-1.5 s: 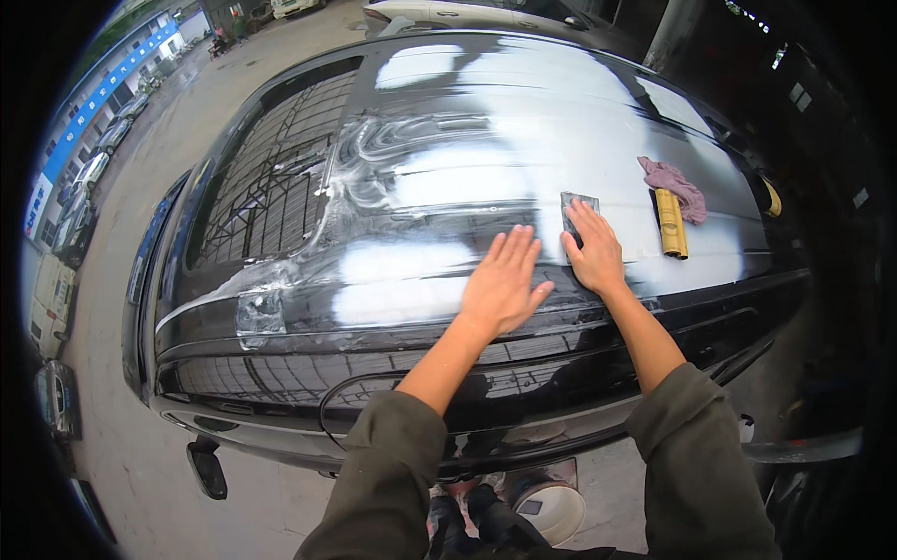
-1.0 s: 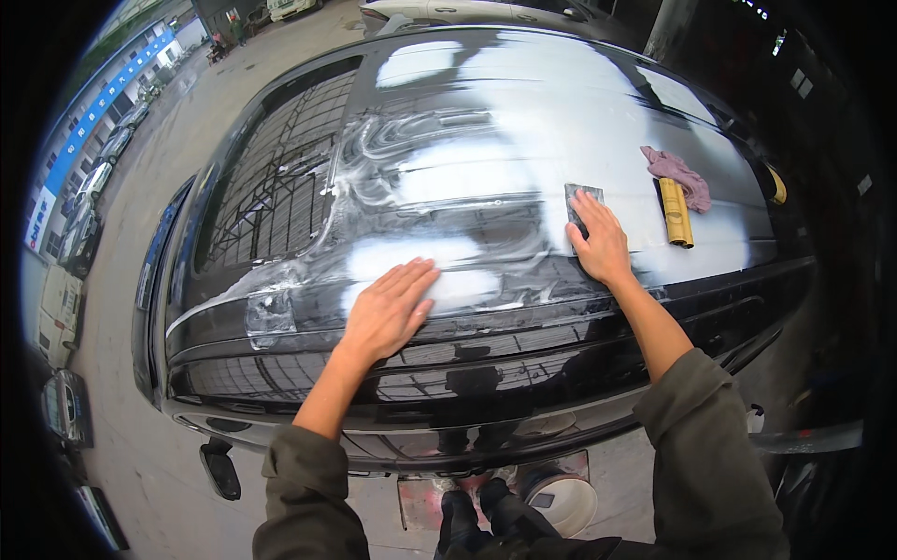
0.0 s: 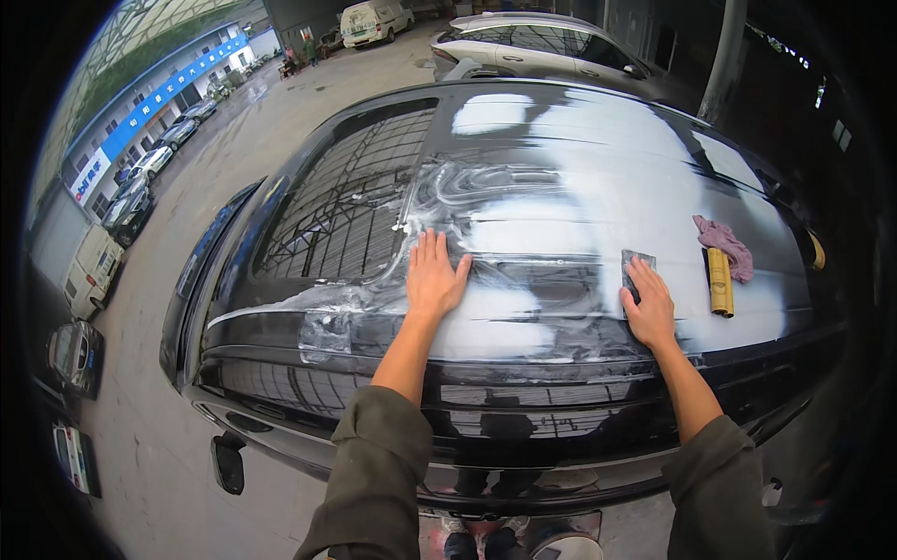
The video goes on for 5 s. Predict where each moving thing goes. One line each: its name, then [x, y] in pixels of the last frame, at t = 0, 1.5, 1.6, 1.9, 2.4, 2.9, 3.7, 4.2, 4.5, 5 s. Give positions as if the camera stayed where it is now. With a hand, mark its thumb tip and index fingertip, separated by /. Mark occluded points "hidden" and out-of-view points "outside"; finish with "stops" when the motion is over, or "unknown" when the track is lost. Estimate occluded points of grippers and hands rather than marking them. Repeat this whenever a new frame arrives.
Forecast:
worn gray sandpaper sheet: [636, 274] [569, 240] [572, 242] [441, 266] [426, 260] [416, 256] [397, 248] [414, 201] [422, 183] [418, 187]
left hand: [468, 258]/[437, 233] [392, 309]/[373, 278] [397, 308]/[379, 278] [385, 311]/[366, 281] [388, 311]/[369, 281] [387, 311]/[367, 281] [393, 312]/[372, 282] [390, 316]/[370, 285] [388, 322]/[368, 289] [385, 322]/[366, 288]
right hand: [625, 291]/[631, 266] [623, 220]/[625, 227] [620, 216]/[617, 225] [472, 247]/[478, 247] [460, 240]/[457, 238] [426, 244]/[451, 235] [426, 243]/[446, 243] [433, 199]/[449, 194] [435, 173]/[448, 169] [435, 169]/[441, 163]

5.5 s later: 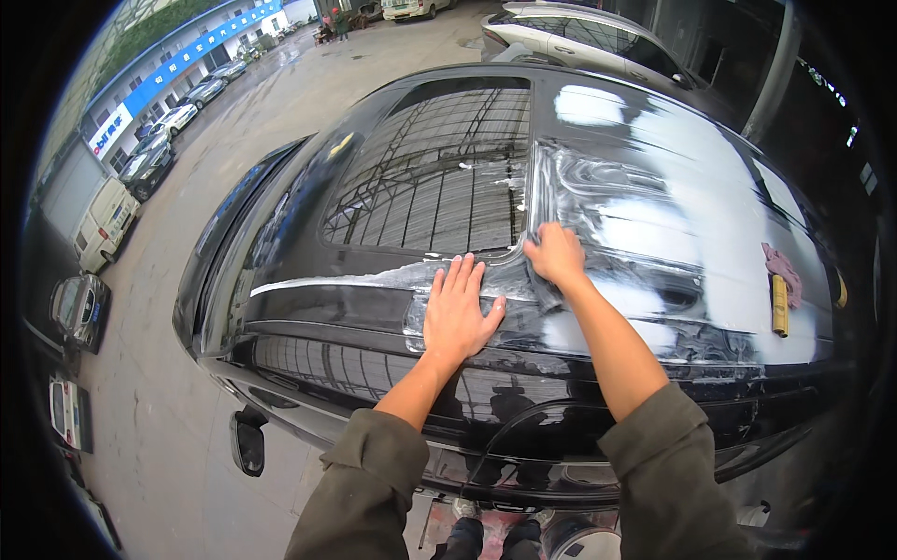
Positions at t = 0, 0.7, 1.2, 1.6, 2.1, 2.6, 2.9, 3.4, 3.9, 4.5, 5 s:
worn gray sandpaper sheet: [541, 266] [714, 307] [763, 330] stops
curled yellow sandpaper: [778, 304] [778, 304] [778, 304] [788, 298] [740, 242] [586, 232] stops
black sandpaper sheet: hidden hidden hidden hidden [780, 303] [780, 303] [766, 303] [700, 243] [608, 230] [599, 232] [599, 232]
pink cloth rag: [783, 273] [783, 273] [783, 273] [783, 273] [783, 273] [783, 273] [783, 273] [783, 273] [783, 273] [781, 272] [691, 225]
left hand: [500, 299]/[479, 264] [468, 297]/[456, 268] [444, 287]/[440, 260] [449, 287]/[446, 261] [445, 293]/[442, 264] [451, 296]/[448, 267] [461, 298]/[456, 268] [475, 297]/[467, 267] [480, 294]/[474, 264] [449, 295]/[448, 267] [436, 289]/[435, 264]
right hand: [525, 246]/[540, 243] [698, 271]/[693, 271] [752, 308]/[749, 295] [774, 295]/[789, 289] [722, 235]/[720, 230] [720, 251]/[729, 242] [758, 309]/[775, 308] [704, 241]/[707, 240] [600, 218]/[606, 220] [770, 280]/[789, 273] [671, 240]/[679, 224]

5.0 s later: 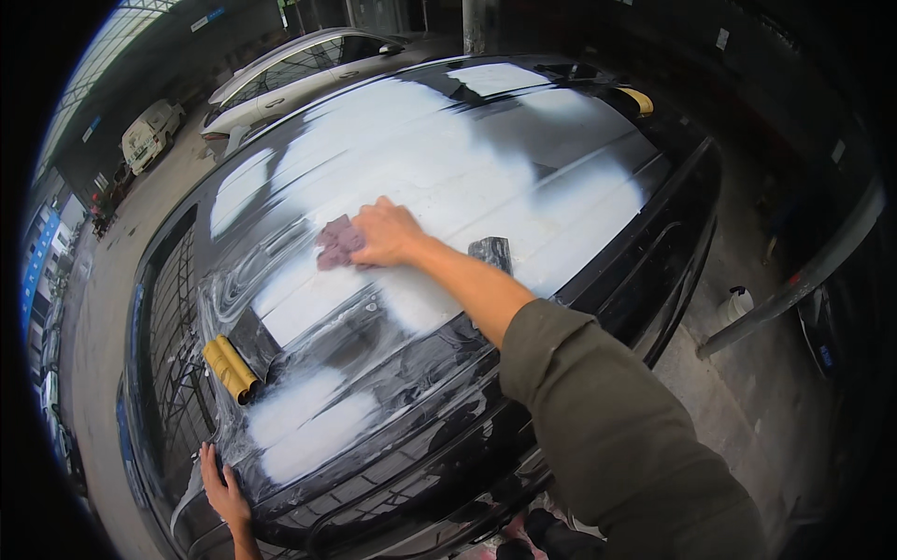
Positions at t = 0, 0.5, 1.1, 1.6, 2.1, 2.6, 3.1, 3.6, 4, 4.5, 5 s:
worn gray sandpaper sheet: [491, 260] [491, 260] [491, 286] [495, 272] [582, 201] [549, 187] [502, 224] [435, 277] [457, 267] [409, 279] [471, 193]
pink cloth rag: [343, 241] [486, 187] [323, 347] stops
left hand: [222, 467]/[210, 448] [233, 463]/[218, 442] [227, 458]/[213, 439] [252, 439]/[230, 423] [319, 417]/[288, 389] [316, 423]/[284, 396] [290, 422]/[260, 398] [304, 413]/[274, 388] [328, 409]/[294, 382] [334, 406]/[299, 379] [336, 414]/[301, 383]
right hand: [354, 261]/[358, 233] [467, 169]/[492, 175] [453, 286]/[483, 247] [439, 291]/[461, 242] [526, 200]/[563, 182] [513, 210]/[526, 177] [398, 317]/[381, 268] [417, 306]/[409, 256] [446, 316]/[434, 258] [398, 354]/[390, 280] [428, 220]/[459, 182]

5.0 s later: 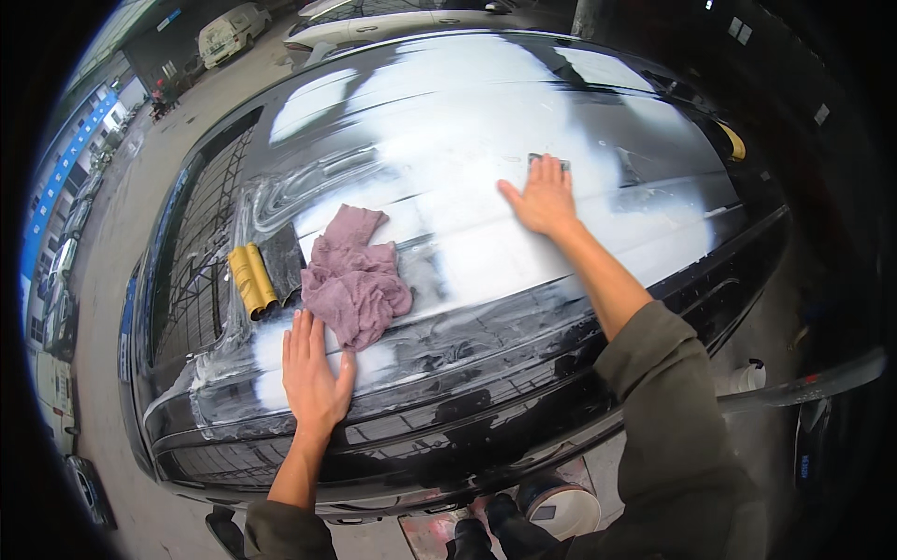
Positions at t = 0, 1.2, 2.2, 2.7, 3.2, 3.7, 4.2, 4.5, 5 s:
worn gray sandpaper sheet: [548, 174] [545, 164] [492, 165] [488, 159] [484, 154] [325, 160] [266, 205] stops
left hand: [342, 355]/[316, 315] [341, 356]/[312, 317] [343, 343]/[312, 307] [284, 373]/[265, 333] [292, 382]/[269, 337] [301, 381]/[277, 341] [302, 387]/[277, 345] unknown
right hand: [494, 186]/[535, 157] [499, 178]/[535, 149] [453, 193]/[469, 150] [467, 186]/[478, 147] [449, 176]/[476, 141] [299, 197]/[317, 155] [249, 247]/[259, 205] unknown

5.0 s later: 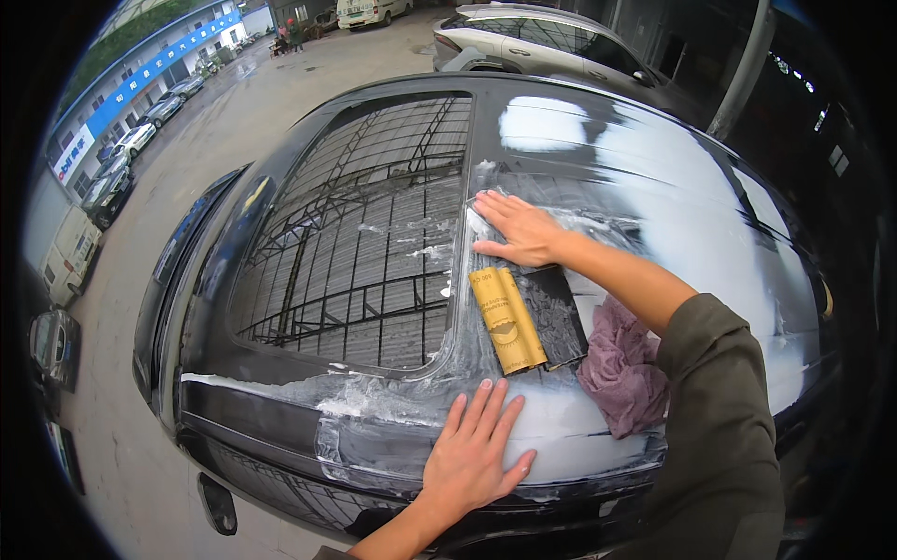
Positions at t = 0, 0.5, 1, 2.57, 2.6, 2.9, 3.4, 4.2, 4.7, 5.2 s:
worn gray sandpaper sheet: [502, 209] [590, 205] [658, 207] [640, 217] [642, 217] [659, 217] [675, 220] [698, 226] [670, 231] [628, 202]
left hand: [531, 452]/[517, 399] [532, 448]/[519, 395] [515, 455]/[508, 400] [501, 455]/[493, 400] [498, 457]/[489, 401] [497, 455]/[491, 399] [498, 452]/[492, 396] [494, 456]/[488, 399] [496, 452]/[492, 397] [501, 455]/[496, 398]
right hand: [474, 248]/[479, 199] [512, 224]/[524, 180] [618, 209]/[641, 190] [593, 241]/[599, 213] [568, 240]/[577, 213] [629, 233]/[633, 205] [567, 209]/[575, 181] [671, 232]/[682, 212] [634, 237]/[641, 207] [586, 200]/[599, 181]

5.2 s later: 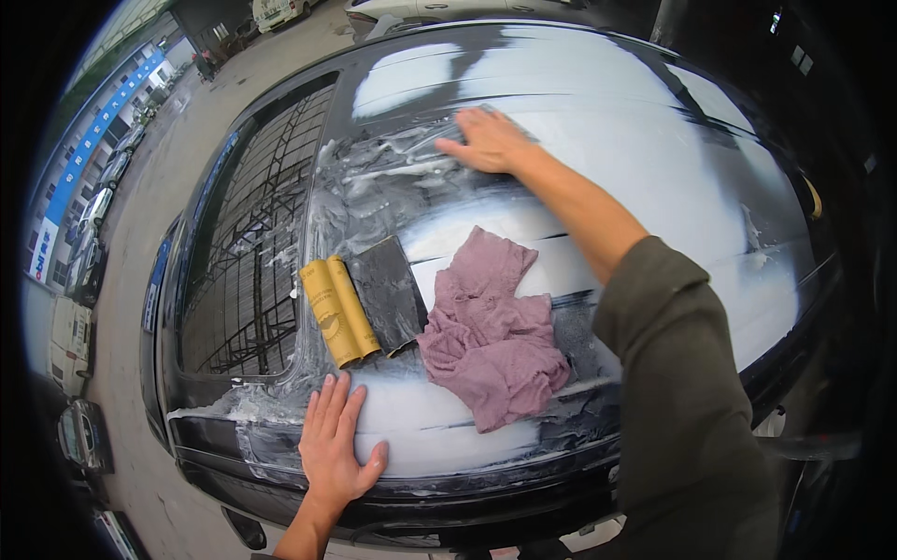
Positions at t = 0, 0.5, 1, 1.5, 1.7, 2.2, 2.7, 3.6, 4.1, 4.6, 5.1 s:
worn gray sandpaper sheet: [496, 129] [480, 132] hidden hidden hidden [570, 148] [707, 202] [652, 168] [626, 195] [656, 245] [708, 288]
left hand: [382, 444]/[357, 389] [390, 444]/[366, 390] [391, 440]/[362, 389] [397, 434]/[372, 381] [382, 438]/[357, 385] [365, 435]/[344, 384] [356, 429]/[338, 378] [351, 427]/[333, 377] [343, 417]/[326, 371] stops
right hand: [436, 145]/[460, 117] [425, 161]/[445, 122] [358, 220]/[358, 165] [341, 184]/[360, 140] [336, 214]/[342, 171] [507, 170]/[531, 130] [667, 202]/[687, 176] [612, 175]/[625, 148] [580, 231]/[589, 175] [596, 288]/[616, 215] [662, 299]/[682, 251]

